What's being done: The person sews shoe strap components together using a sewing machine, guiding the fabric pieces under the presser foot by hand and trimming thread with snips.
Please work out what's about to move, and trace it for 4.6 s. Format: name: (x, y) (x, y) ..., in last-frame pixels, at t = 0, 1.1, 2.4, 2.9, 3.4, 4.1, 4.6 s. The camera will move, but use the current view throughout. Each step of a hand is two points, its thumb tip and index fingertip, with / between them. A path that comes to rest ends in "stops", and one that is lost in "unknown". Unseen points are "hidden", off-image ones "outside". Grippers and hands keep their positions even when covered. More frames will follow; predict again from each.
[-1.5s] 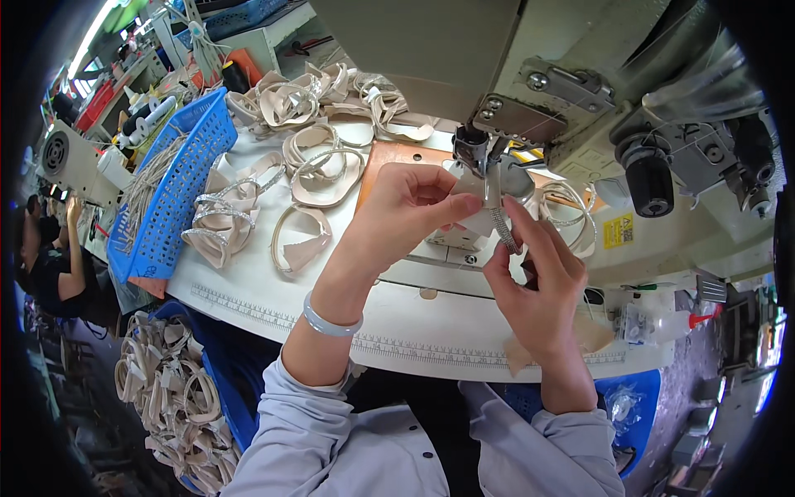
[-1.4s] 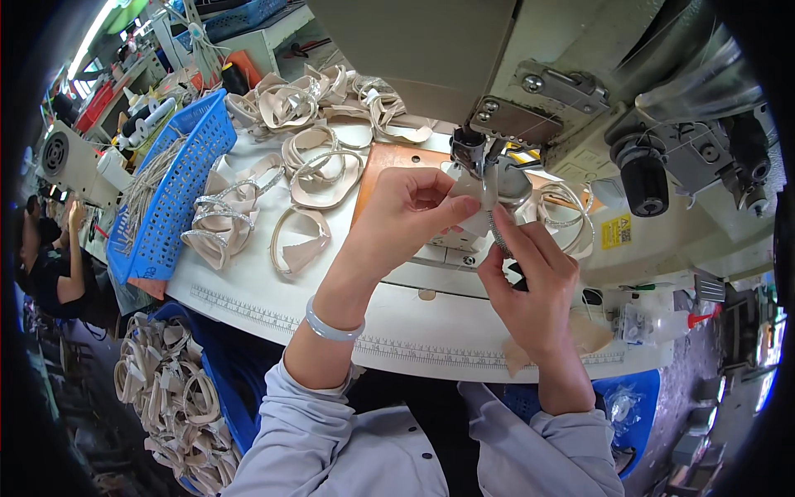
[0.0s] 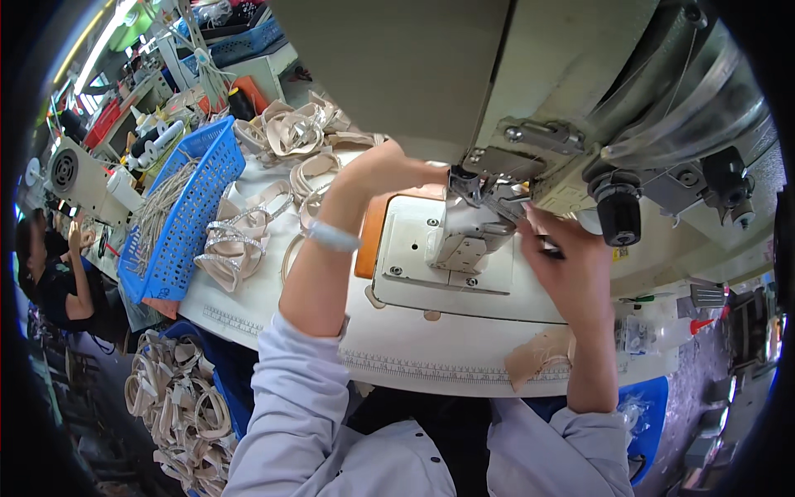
beige rhinestone shoe strap: (478, 193) (418, 226) (520, 280) stops
bunch of beige shoe straps: (234, 248) (234, 248) (224, 246) (217, 248) (204, 257) (95, 417) hidden
black thread snips: (549, 247) (612, 248) (551, 275) (621, 274) (500, 343) (493, 343) (469, 363)
left hand: (459, 185)/(464, 174) (451, 196)/(456, 185) (252, 283)/(242, 248) (224, 255)/(206, 240) (222, 283)/(209, 282) (80, 398)/(86, 412) (145, 380)/(153, 389)
right hand: (530, 242)/(526, 215) (602, 237)/(606, 227) (530, 253)/(532, 236) (608, 261)/(613, 249) (489, 316)/(495, 292) (477, 323)/(476, 301) (457, 343)/(449, 321)

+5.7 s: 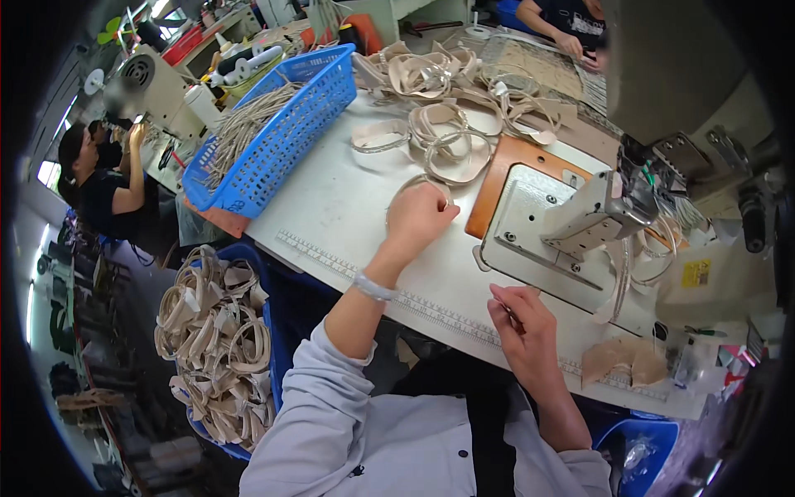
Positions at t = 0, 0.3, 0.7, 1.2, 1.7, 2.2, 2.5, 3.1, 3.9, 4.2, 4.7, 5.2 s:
beige rhinestone shoe strap: (416, 193) (496, 265) (530, 289) (543, 291) (580, 301) (599, 216) (602, 212) (599, 207) (596, 203) (600, 203) (597, 212) (593, 206)
black thread snips: (512, 319) (548, 284) (576, 291) (582, 335) (620, 345) (636, 261) (628, 275) (628, 274) (612, 262) (628, 268) (670, 247) (613, 270)
left hand: (458, 207)/(438, 215) (495, 287)/(493, 274) (513, 349)/(513, 316) (547, 300)/(538, 294) (574, 310)/(561, 310) (600, 184)/(601, 186) (601, 181)/(606, 184) (600, 182)/(602, 180) stops
right hand: (493, 310)/(495, 288) (512, 282)/(509, 275) (547, 298)/(539, 296) (530, 333)/(537, 316) (577, 334)/(593, 314) (604, 240)/(612, 232) (609, 243)/(622, 221) (615, 250)/(622, 216) (635, 240)/(632, 203) (643, 240)/(646, 214) (651, 223)/(644, 228) (620, 252)/(623, 212)

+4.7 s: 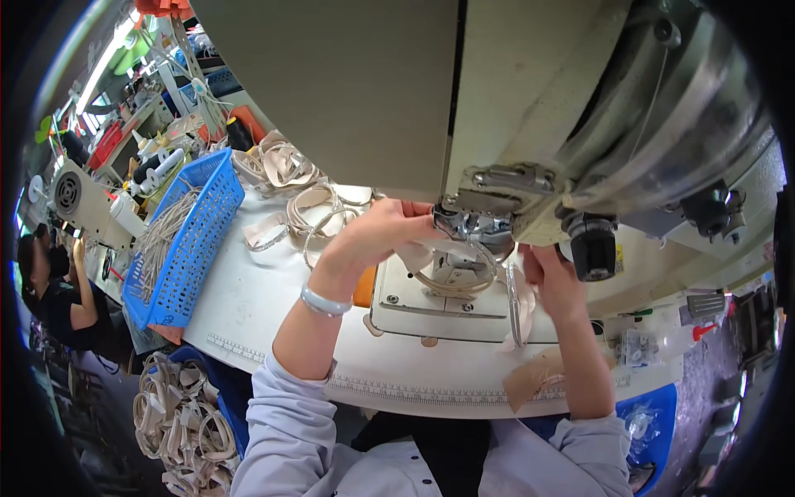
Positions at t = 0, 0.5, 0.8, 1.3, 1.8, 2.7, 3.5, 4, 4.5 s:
beige rhinestone shoe strap: (450, 261) (440, 258) (439, 259) (469, 265) (469, 274) (466, 270) (467, 276) (462, 274) (461, 271)
black thread snips: (562, 253) (490, 307) (485, 303) (519, 262) (517, 297) (518, 284) (515, 285) (517, 274) (515, 281)
left hand: (446, 221)/(453, 218) (444, 224)/(452, 220) (442, 221)/(451, 219) (459, 294)/(463, 298) (462, 270)/(457, 277) (462, 251)/(456, 264) (459, 254)/(455, 268) (455, 242)/(452, 253) (453, 237)/(451, 242)
right hand: (531, 239)/(526, 245) (498, 283)/(482, 249) (499, 285)/(484, 245) (525, 261)/(503, 231) (510, 272)/(485, 248) (522, 271)/(490, 236) stops

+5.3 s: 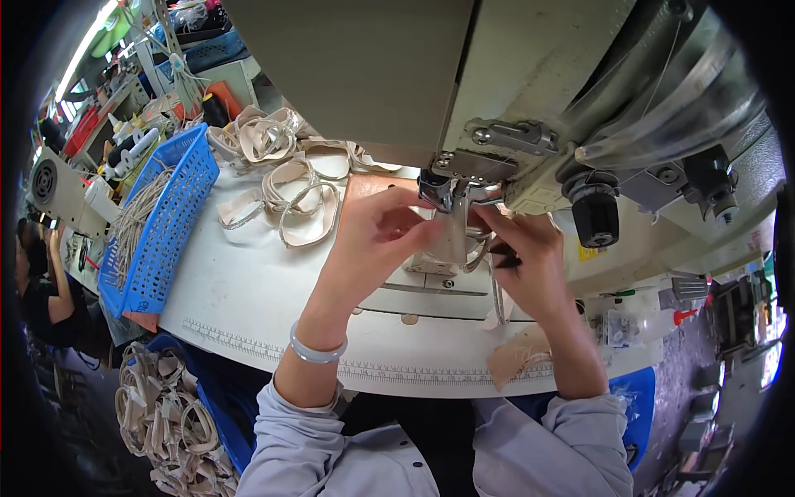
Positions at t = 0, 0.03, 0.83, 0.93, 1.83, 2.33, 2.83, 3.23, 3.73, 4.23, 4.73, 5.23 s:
beige rhinestone shoe strap: (451, 236) (450, 237) (451, 235) (451, 236) (453, 216) (452, 213) (448, 199) (443, 202) (421, 217) (399, 210) (477, 226) (532, 238)
black thread snips: (506, 256) (514, 267) (497, 306) (498, 304) (483, 260) (483, 252) (493, 262) (479, 261) (549, 256) (581, 263) (571, 267) (564, 269)
left hand: (435, 225)/(431, 215) (432, 227)/(430, 216) (446, 245)/(455, 249) (446, 244)/(454, 252) (440, 203)/(439, 226) (439, 201)/(440, 216) (430, 191)/(431, 180) (420, 179)/(416, 173) (431, 218)/(437, 199) (423, 195)/(426, 186) (405, 169)/(396, 156) (325, 226)/(319, 214)
right hand: (501, 249)/(477, 212) (500, 253)/(482, 216) (473, 280)/(469, 243) (473, 276)/(468, 239) (475, 242)/(470, 210) (476, 240)/(472, 204) (477, 240)/(475, 213) (477, 246)/(475, 221) (511, 230)/(514, 225) (543, 233)/(547, 227) (529, 182)/(522, 170) (547, 263)/(548, 244)

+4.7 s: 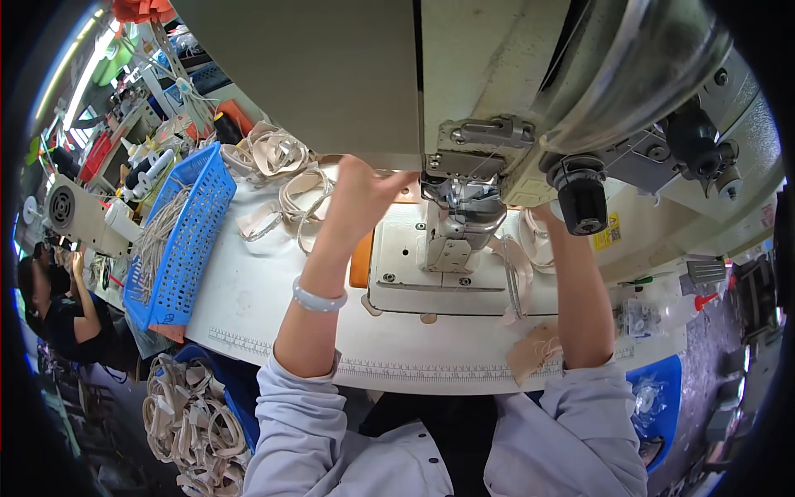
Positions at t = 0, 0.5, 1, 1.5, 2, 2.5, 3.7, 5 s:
beige rhinestone shoe strap: (486, 222) (543, 231) stops
beige rhinestone shoe strap: (314, 226) (334, 218) (349, 268) (395, 295) (424, 286) (448, 239) (428, 233) (426, 235)
black thread snips: (582, 257) (577, 260) (459, 311) (473, 298) (488, 299) (508, 249) (485, 294) (504, 278)
left hand: (409, 173)/(400, 161) (341, 233)/(334, 222) (344, 306)/(347, 275) (341, 293)/(336, 268) (429, 291)/(422, 284) (441, 208)/(444, 209) (432, 210)/(432, 218) (432, 206)/(430, 218)
right hand: (534, 175)/(527, 164) (559, 254)/(559, 236) (426, 317)/(427, 288) (429, 316)/(431, 297) (441, 320)/(457, 314) (462, 242)/(463, 254) (495, 266)/(474, 227) (494, 252)/(481, 226)

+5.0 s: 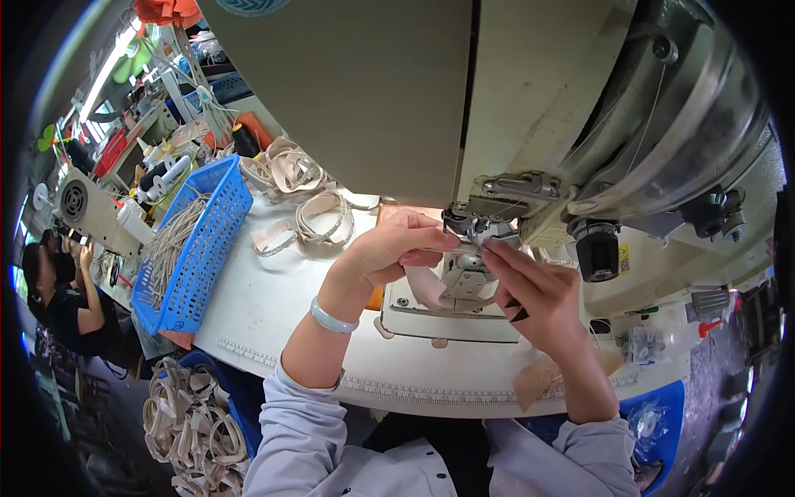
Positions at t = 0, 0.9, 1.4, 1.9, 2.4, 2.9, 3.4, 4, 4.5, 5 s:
beige rhinestone shoe strap: (445, 267) (483, 273) (481, 274) (473, 282) (472, 276) (474, 266) (474, 260) (472, 249) (467, 242) (453, 245)
black thread snips: (517, 309) (541, 263) (533, 267) (534, 296) (525, 277) (527, 290) (500, 318) (512, 290) (494, 299) (573, 256)
left hand: (451, 237)/(448, 249) (485, 308)/(484, 310) (474, 276)/(466, 282) (469, 269)/(461, 277) (467, 265)/(459, 274) (463, 250)/(459, 245) (464, 256)/(460, 253) (460, 236)/(458, 235) (457, 220)/(462, 203) (454, 246)/(458, 229)
right hand: (508, 283)/(497, 258) (536, 273)/(515, 237) (531, 267)/(498, 227) (527, 277)/(492, 240) (526, 284)/(490, 245) (528, 275)/(492, 240) (503, 296)/(490, 263) (509, 278)/(493, 242) (502, 289)/(485, 248) (546, 250)/(540, 242)

